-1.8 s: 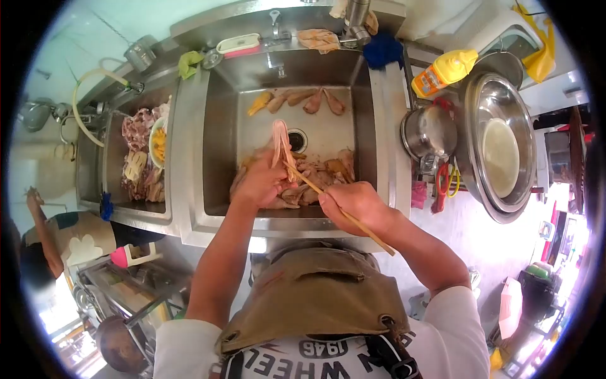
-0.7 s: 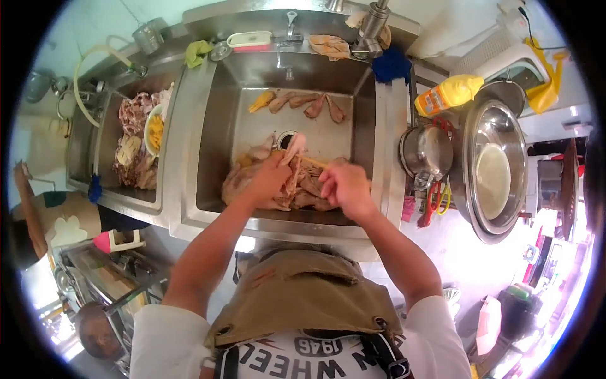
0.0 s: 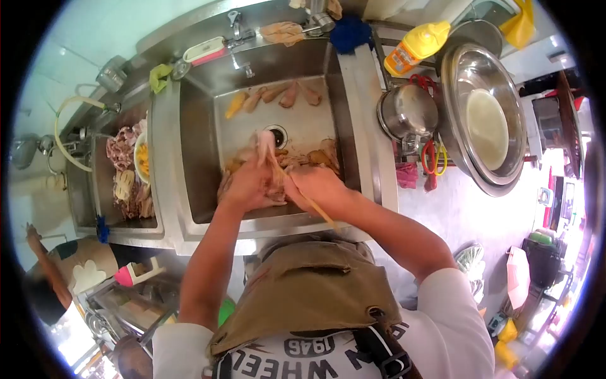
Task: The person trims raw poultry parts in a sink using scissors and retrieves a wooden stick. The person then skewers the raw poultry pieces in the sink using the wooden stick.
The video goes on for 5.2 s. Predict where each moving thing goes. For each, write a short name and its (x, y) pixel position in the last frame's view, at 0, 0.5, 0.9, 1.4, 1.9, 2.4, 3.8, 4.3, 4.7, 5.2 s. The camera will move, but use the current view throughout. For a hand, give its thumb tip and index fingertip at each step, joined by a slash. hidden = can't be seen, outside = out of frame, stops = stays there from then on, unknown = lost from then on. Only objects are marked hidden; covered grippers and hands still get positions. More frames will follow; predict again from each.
wooden stick: (306, 197) (313, 189) (305, 215) (287, 208) (292, 204) (296, 193) (281, 173) (308, 209) (309, 217) (307, 178)
pale raw poultry piece: (267, 154) (282, 159) (258, 154) (272, 156) (267, 159) (276, 163) (225, 105) stops
pink raw poultry piece: hidden hidden hidden hidden hidden hidden (245, 151) (244, 156) (248, 150) (263, 152)
left hand: (288, 176)/(270, 145) (286, 192)/(280, 143) (266, 170)/(266, 155) (277, 171)/(279, 164) (271, 170)/(274, 162) (272, 178)/(273, 155) (243, 140)/(252, 137) (252, 178)/(252, 149) (256, 178)/(256, 146) (269, 173)/(272, 165)
right hand: (287, 183)/(296, 185) (290, 177)/(300, 180) (290, 203)/(303, 206) (289, 192)/(294, 193) (279, 189)/(288, 187) (281, 187)/(291, 190) (275, 174)/(281, 183) (288, 201)/(299, 205) (291, 208)/(304, 209) (283, 178)/(291, 185)

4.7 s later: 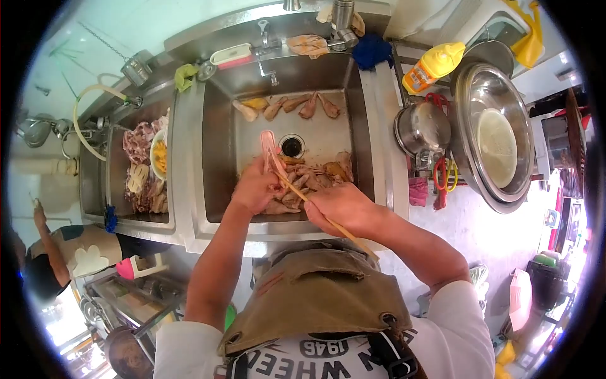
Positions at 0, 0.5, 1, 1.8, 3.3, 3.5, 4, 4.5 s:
wooden stick: (327, 218) (326, 183) (321, 213) (321, 205) (310, 217) (303, 230) (299, 212) (296, 218)
pink raw poultry piece: (271, 153) (281, 155) (276, 156) (289, 162) (274, 150) (281, 154) (285, 160) (275, 167)
left hand: (277, 180)/(279, 149) (290, 176)/(293, 169) (280, 180)/(286, 164) (284, 185)/(289, 171) (275, 171)/(279, 158) (279, 173)/(283, 160) (281, 174)/(286, 173) (273, 183)/(275, 175)
right hand: (310, 208)/(323, 211) (303, 181)/(310, 189) (301, 197)/(309, 200) (304, 197)/(313, 199) (304, 211)/(314, 211) (303, 216)/(311, 216) (295, 199)/(299, 196) (285, 203)/(294, 204)

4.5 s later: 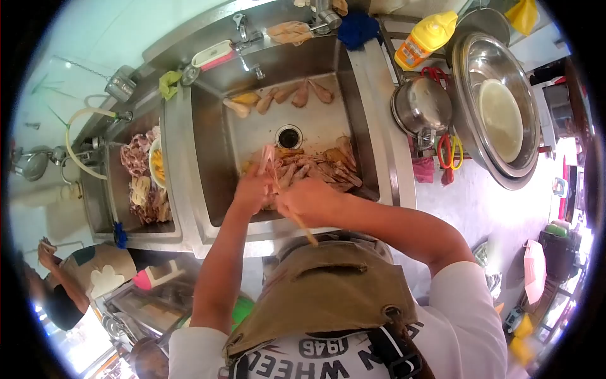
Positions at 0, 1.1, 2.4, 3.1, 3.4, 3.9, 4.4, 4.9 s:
wooden stick: (295, 217) (312, 169) (331, 208) (331, 199) (339, 215) (312, 159) (313, 194) (312, 188)
pink raw poultry piece: (268, 165) hidden (240, 115) stops
pink raw poultry piece: hidden hidden (266, 154) (264, 147) (265, 148) (278, 151) (269, 151) (274, 153)
left hand: (270, 180)/(272, 171) (269, 145)/(260, 140) (277, 181)/(277, 148) (272, 176)/(275, 153) (272, 174)/(277, 163) (286, 172)/(287, 166) (278, 171)/(280, 160) (279, 176)/(279, 169)
right hand: (282, 204)/(291, 202) (300, 168)/(307, 175) (312, 202)/(325, 204) (330, 204)/(341, 208) (325, 212)/(332, 209) (309, 157)/(309, 170) (299, 185)/(310, 188) (292, 187)/(299, 187)

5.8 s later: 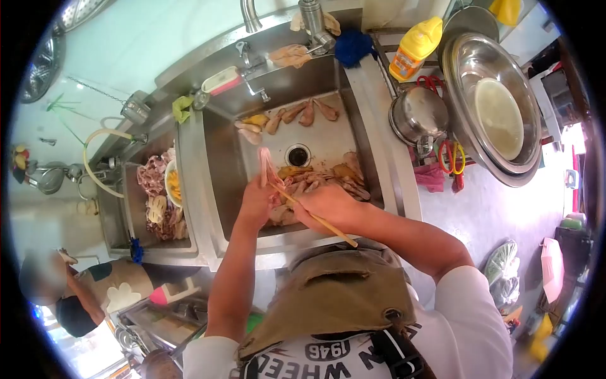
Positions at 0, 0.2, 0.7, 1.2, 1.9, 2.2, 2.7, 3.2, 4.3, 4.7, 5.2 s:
wooden stick: (312, 214) (310, 218) (309, 225) (309, 228) (327, 156) (309, 213) (317, 201) (326, 170) (315, 196) (322, 213) (309, 187)
pink raw poultry piece: (267, 169) (266, 170) (264, 170) (268, 168) (287, 178) (286, 174) (303, 180) (269, 130) (262, 114) stops
yellow raw poultry piece: (294, 171) (294, 171) (294, 171) (294, 171) (294, 171) (294, 171) (294, 171) hidden (259, 150) (261, 154) (272, 140)
left hand: (278, 185)/(277, 179) (277, 188)/(277, 182) (268, 185)/(274, 177) (275, 185)/(276, 175) (287, 195)/(285, 187) (284, 192)/(286, 177) (300, 191)/(302, 177) (276, 140)/(266, 130) (269, 179)/(270, 157) (270, 181)/(273, 163) (298, 179)/(300, 177)
right hand: (300, 208)/(311, 211) (301, 212)/(311, 213) (300, 217)/(310, 214) (302, 221)/(310, 219) (292, 190)/(301, 191) (296, 205)/(305, 206) (305, 194)/(311, 193) (319, 165)/(322, 175) (296, 186)/(308, 191) (305, 205)/(317, 206) (305, 190)/(312, 186)

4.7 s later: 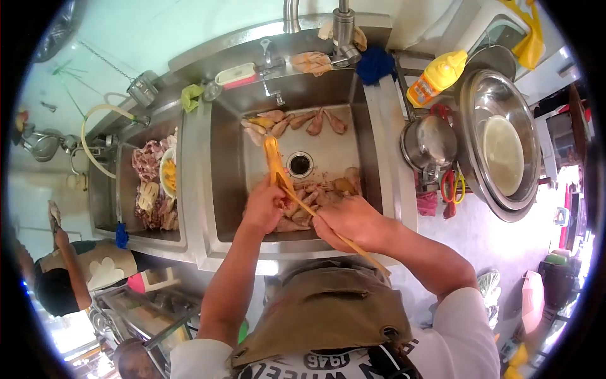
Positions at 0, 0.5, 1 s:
wooden stick: (336, 232) (318, 202) (354, 169)
yellow raw poultry piece: (275, 161) (287, 148) (291, 136)
left hand: (281, 190)/(286, 172) (309, 192)/(310, 190) (293, 191)/(293, 184)
right hand: (321, 223)/(332, 225) (313, 204)/(321, 200) (337, 159)/(336, 171)

